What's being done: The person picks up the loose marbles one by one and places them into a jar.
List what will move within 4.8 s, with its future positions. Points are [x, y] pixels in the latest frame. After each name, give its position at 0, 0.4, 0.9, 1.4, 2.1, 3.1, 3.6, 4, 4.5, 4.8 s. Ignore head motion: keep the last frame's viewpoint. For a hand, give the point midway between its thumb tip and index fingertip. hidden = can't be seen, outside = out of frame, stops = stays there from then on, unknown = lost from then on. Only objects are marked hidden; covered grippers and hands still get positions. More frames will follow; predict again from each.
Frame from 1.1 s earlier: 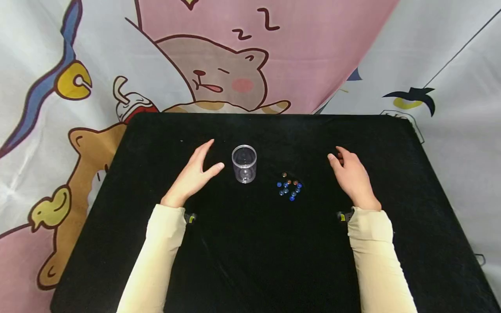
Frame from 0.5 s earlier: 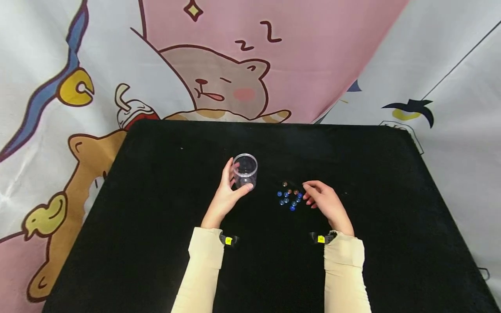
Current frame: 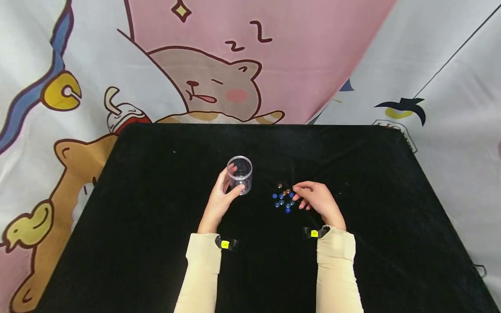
clear plastic jar: [240, 175] [239, 177] [242, 178] [242, 179] [243, 180] [244, 184] [248, 188] [252, 195] stops
blue glass marble: [292, 195] [292, 195] [293, 199] [295, 196] [299, 190] [309, 180] [304, 173] [298, 174] [289, 177] [274, 178]
left hand: [243, 177] [244, 178] [247, 180] [246, 181] [247, 183] [248, 185] [248, 188] [251, 193] stops
right hand: [301, 190] [298, 195] [298, 202] [302, 196] [304, 192] [311, 179] [308, 173] [300, 174] [290, 176] [278, 179]

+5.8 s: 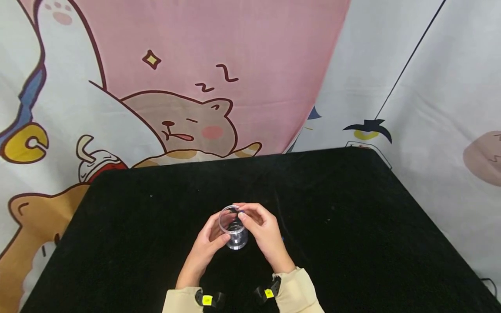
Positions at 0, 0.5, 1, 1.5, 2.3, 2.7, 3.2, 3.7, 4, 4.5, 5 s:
right hand: [245, 213] [245, 213] [246, 213] [246, 211] [269, 204] [276, 210] [286, 213] [287, 218] [285, 220] [279, 226] [278, 228]

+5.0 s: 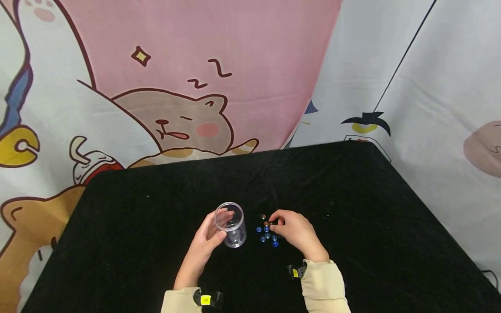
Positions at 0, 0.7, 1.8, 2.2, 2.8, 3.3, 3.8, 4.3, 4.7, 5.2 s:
amber glass marble: [271, 223] [274, 212] [260, 203] [247, 205] [237, 209] [237, 209] [237, 210] [237, 210] [237, 210] [227, 226]
right hand: [277, 225] [281, 213] [265, 204] [252, 206] [243, 210] [242, 211] [243, 210] stops

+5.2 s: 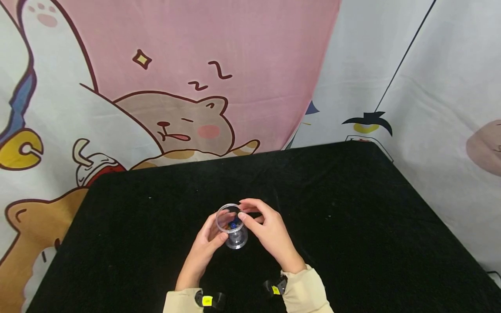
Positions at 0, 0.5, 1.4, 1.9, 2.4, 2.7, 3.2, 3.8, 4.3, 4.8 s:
right hand: [246, 209] [250, 209] [253, 214] [255, 220] [259, 219] [260, 220] [261, 220] stops

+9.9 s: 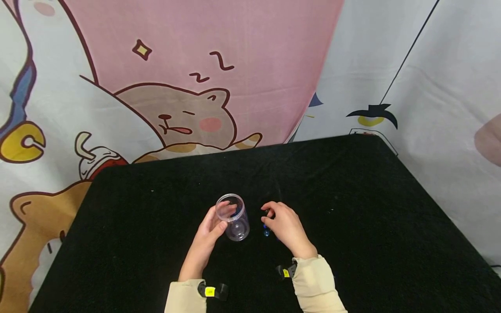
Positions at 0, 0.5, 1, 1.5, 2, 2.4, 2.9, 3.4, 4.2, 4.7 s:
brownish glass marble: [265, 214] [264, 213] [265, 205] [254, 201] [247, 203] [244, 201] [236, 205] stops
right hand: [268, 215] [268, 213] [270, 205] [260, 203] [251, 204] [249, 203] [242, 207] stops

